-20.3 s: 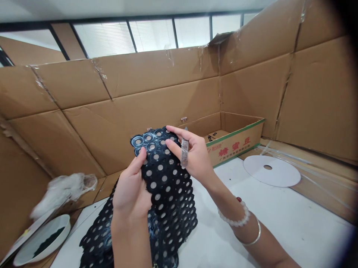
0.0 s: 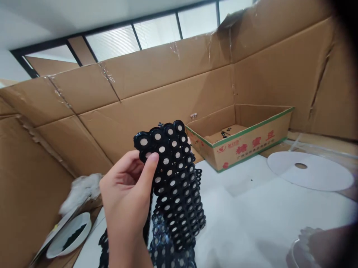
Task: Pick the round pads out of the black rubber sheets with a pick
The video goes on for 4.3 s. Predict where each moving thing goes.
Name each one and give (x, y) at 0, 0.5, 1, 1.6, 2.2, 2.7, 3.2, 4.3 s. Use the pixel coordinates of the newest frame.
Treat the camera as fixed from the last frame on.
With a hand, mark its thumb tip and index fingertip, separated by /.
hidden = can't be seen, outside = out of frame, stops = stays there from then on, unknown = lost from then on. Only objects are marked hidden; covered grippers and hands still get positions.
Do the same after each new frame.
black perforated rubber sheet: (175, 182) (180, 181) (179, 185) (183, 177) (179, 185) (183, 191) (180, 193) (172, 192)
flat metal pick: hidden hidden (254, 141) (207, 185) (216, 187) (226, 154) (221, 156) (218, 152)
left hand: (157, 154)/(152, 154) (165, 153)/(166, 159) (158, 152)/(160, 152) (165, 153)/(163, 138) (161, 159)/(154, 141) (152, 164)/(146, 148) (151, 169)/(143, 156) (144, 153)/(143, 142)

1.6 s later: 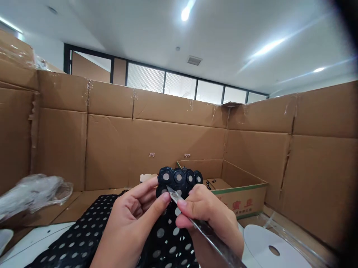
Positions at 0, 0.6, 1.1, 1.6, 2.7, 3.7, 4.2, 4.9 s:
black perforated rubber sheet: (176, 220) (172, 226) (177, 232) (172, 234) (168, 232) (172, 233) (170, 234) (168, 233)
flat metal pick: (206, 231) (217, 232) (223, 209) (218, 209) (217, 205) (218, 207) (217, 209) (217, 217)
left hand: (174, 189)/(173, 174) (172, 194)/(167, 174) (168, 196)/(161, 179) (165, 199)/(156, 184) (157, 182)/(157, 171) (165, 177)/(173, 181) (163, 179)/(167, 175) (155, 174)/(151, 169)
right hand: (176, 216)/(172, 217) (193, 229)/(187, 216) (200, 185)/(189, 180) (195, 185)/(185, 178) (184, 191)/(175, 185) (188, 190)/(179, 192) (185, 192)/(180, 198) (180, 200)/(196, 224)

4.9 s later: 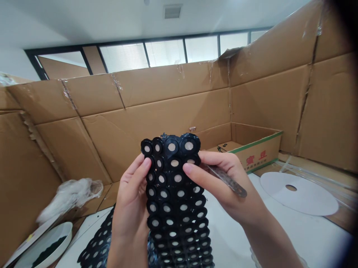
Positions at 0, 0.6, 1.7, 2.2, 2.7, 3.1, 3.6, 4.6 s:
black perforated rubber sheet: (177, 203) (176, 200) (178, 194) (178, 195) (180, 202) (175, 202) (168, 194) (172, 194)
flat metal pick: (223, 177) (219, 192) (213, 188) (219, 186) (215, 157) (204, 177) (194, 183) (185, 188)
left hand: (153, 155)/(149, 151) (156, 157)/(154, 149) (159, 158)/(155, 148) (149, 156)/(152, 149) (175, 166)/(164, 150) (169, 163)/(156, 144) (163, 162)/(122, 145) (164, 160)/(165, 144)
right hand: (180, 172)/(202, 189) (178, 180)/(198, 208) (177, 185)/(177, 209) (179, 175)/(187, 196) (212, 150)/(203, 127) (186, 184)/(193, 183) (179, 184)/(176, 182) (172, 170)/(167, 175)

